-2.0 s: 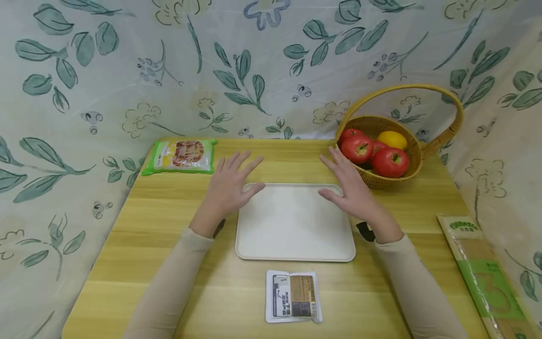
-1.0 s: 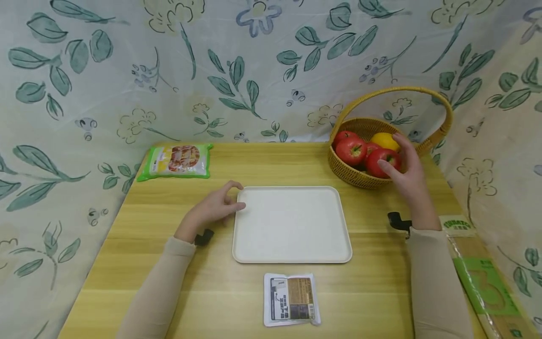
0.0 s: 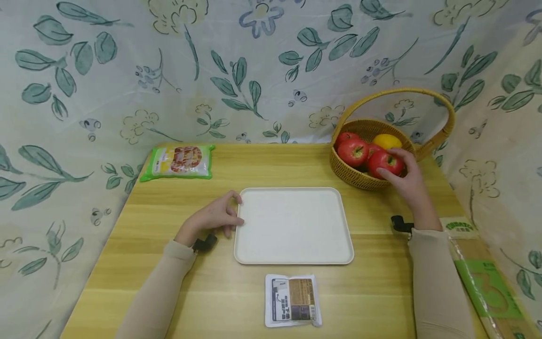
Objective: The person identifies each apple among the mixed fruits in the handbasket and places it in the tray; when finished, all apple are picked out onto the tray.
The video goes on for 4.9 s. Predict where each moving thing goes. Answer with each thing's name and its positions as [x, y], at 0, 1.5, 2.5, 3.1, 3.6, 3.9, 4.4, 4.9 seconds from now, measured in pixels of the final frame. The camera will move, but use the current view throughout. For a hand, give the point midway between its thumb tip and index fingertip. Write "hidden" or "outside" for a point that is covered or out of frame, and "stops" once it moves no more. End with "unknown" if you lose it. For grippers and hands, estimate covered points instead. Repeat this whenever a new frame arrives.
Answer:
red apple: [385, 165] [337, 167] [262, 196] [256, 200] stops
right hand: [390, 158] [339, 163] [259, 193] [253, 200] [255, 196] [286, 169] [358, 141] [362, 144]

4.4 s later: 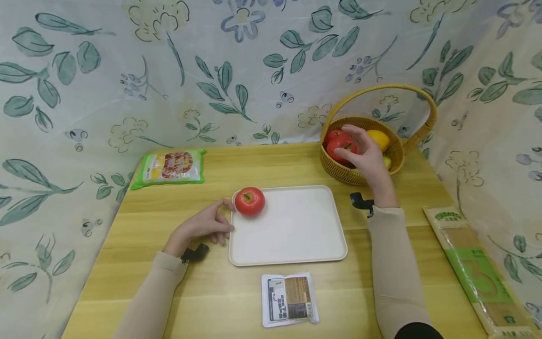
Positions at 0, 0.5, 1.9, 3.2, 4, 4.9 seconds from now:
red apple: [340, 149] [341, 149] [342, 150] [335, 155] [304, 197] [304, 197]
right hand: [344, 139] [349, 141] [344, 145] [341, 151] [306, 195] [335, 165]

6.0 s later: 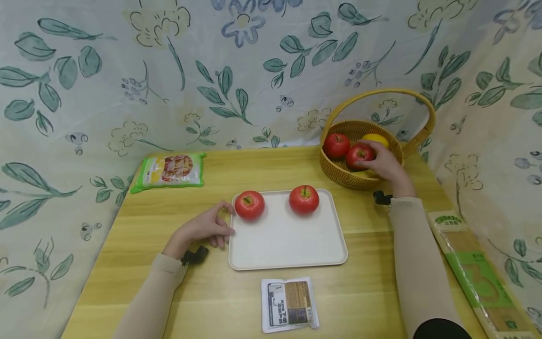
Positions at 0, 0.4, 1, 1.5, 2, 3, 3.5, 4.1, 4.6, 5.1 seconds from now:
red apple: [359, 157] [359, 157] [358, 158] [361, 156] [361, 145] [294, 180] [257, 231] [254, 247] stops
right hand: [361, 151] [362, 152] [361, 153] [364, 147] [368, 140] [297, 180] [257, 232] [253, 250] [255, 243] [331, 163]

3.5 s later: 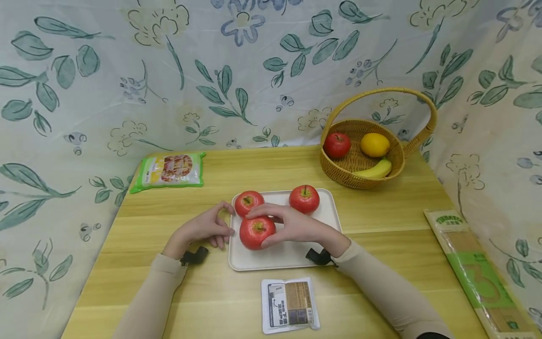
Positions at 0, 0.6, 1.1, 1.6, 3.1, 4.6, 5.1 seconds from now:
red apple: [257, 232] [254, 248] stops
red apple: [337, 145] [337, 145] [337, 145] [337, 145] [337, 146] [339, 142] [348, 133]
right hand: [257, 232] [253, 251] [255, 243] [332, 163] [346, 135] [344, 133] [351, 124]

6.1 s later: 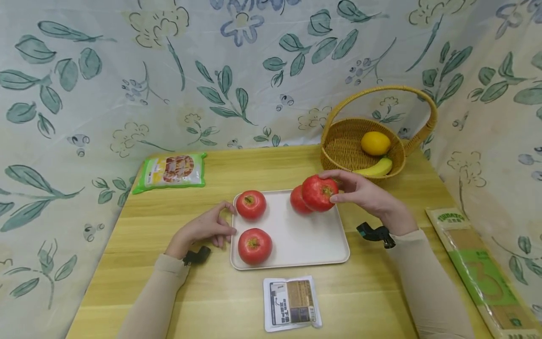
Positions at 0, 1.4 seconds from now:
red apple: [320, 192] [307, 246]
right hand: [329, 189] [310, 241]

